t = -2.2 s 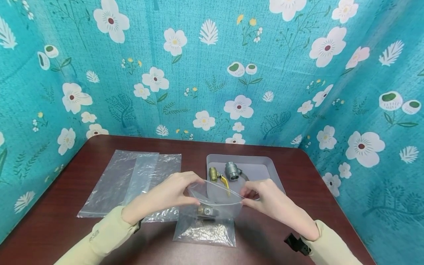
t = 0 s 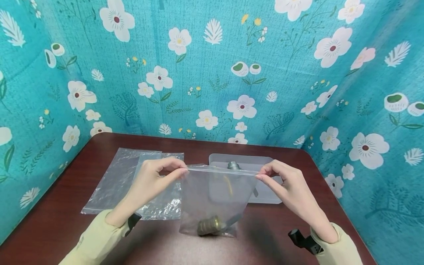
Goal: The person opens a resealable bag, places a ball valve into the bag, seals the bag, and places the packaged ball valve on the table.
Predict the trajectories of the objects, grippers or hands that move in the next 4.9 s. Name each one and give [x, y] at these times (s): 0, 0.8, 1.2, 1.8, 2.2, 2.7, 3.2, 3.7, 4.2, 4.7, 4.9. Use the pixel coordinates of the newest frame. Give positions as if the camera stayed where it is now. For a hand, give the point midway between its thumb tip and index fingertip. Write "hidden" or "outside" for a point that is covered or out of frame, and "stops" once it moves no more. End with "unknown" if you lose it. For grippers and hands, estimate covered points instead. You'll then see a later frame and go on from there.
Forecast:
left hand: [189, 172] [192, 170] [198, 172] [203, 172] [204, 171] [209, 172] [215, 175] [220, 179] [222, 180] [214, 175] [212, 174]
right hand: [263, 178] [255, 174] [252, 176] [247, 177] [245, 177] [242, 178] [235, 179] [233, 180] [227, 182] [235, 180] [236, 179]

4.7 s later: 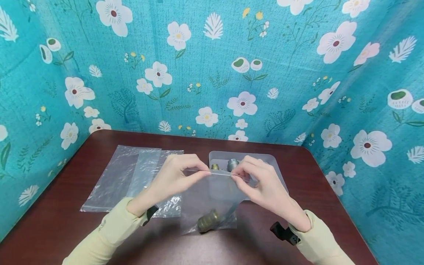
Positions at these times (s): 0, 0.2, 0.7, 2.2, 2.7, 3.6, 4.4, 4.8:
left hand: [214, 173] [212, 173] [205, 172] [198, 171] [197, 170] [197, 170] [193, 163] [189, 165]
right hand: [235, 179] [236, 178] [241, 179] [257, 177] [258, 182] [234, 207] [235, 212] [235, 215]

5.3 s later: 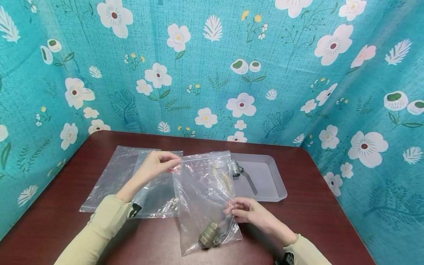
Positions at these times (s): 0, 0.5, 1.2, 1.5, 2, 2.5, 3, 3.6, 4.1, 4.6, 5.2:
clear resealable bag containing a brass ball valve: [207, 202] [206, 203] [215, 203] [221, 204] [223, 204] [229, 203] [237, 203] [254, 203] [267, 202] [282, 200] [296, 198]
left hand: [184, 162] [182, 160] [194, 167] [200, 169] [203, 167] [208, 167] [213, 166] [205, 173] [191, 181] [183, 186] [183, 187]
right hand: [233, 210] [234, 210] [240, 212] [246, 215] [247, 211] [252, 213] [261, 216] [278, 216] [291, 215] [307, 213] [325, 207]

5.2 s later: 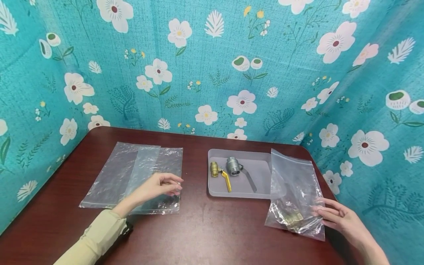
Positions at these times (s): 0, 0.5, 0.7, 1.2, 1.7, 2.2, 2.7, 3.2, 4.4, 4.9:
clear resealable bag containing a brass ball valve: [295, 196] [303, 196] [305, 195] [309, 194] [309, 192] [309, 191] [311, 191] [303, 187] stops
left hand: [183, 185] [183, 185] [183, 185] [182, 185] [182, 186] [182, 186] [182, 186] [183, 186] [154, 164] [145, 158]
right hand: [325, 206] [331, 204] [332, 203] [337, 201] [335, 195] [334, 192] [334, 195] [324, 188] [280, 185] [242, 193]

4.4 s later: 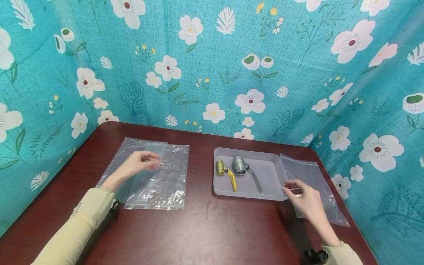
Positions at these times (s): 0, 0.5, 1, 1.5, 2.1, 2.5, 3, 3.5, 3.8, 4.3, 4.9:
empty clear resealable bag: [162, 175] [162, 175] [162, 175] [162, 175] [163, 176] [162, 173] [161, 173] [160, 174] [160, 174] [161, 178] [167, 190]
left hand: [161, 160] [153, 154] [147, 150] [148, 152] [149, 155] [146, 154] [145, 154] [145, 156] [147, 155] [148, 157] [152, 164]
right hand: [287, 186] [248, 193] [207, 200] [192, 195] [190, 193] [188, 192] [187, 196] [185, 190] [184, 193] [186, 191] [190, 215]

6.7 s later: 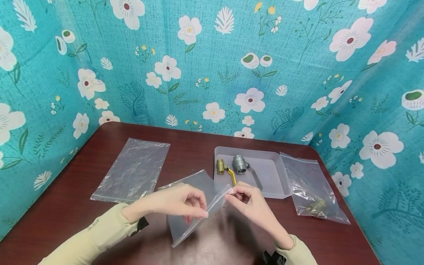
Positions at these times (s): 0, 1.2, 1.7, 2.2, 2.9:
empty clear resealable bag: [191, 203] [186, 202] [186, 205] [186, 203] [182, 209]
left hand: [208, 217] [218, 207] [216, 208] [209, 200] [210, 197]
right hand: [230, 200] [215, 212] [218, 213] [224, 209] [223, 205]

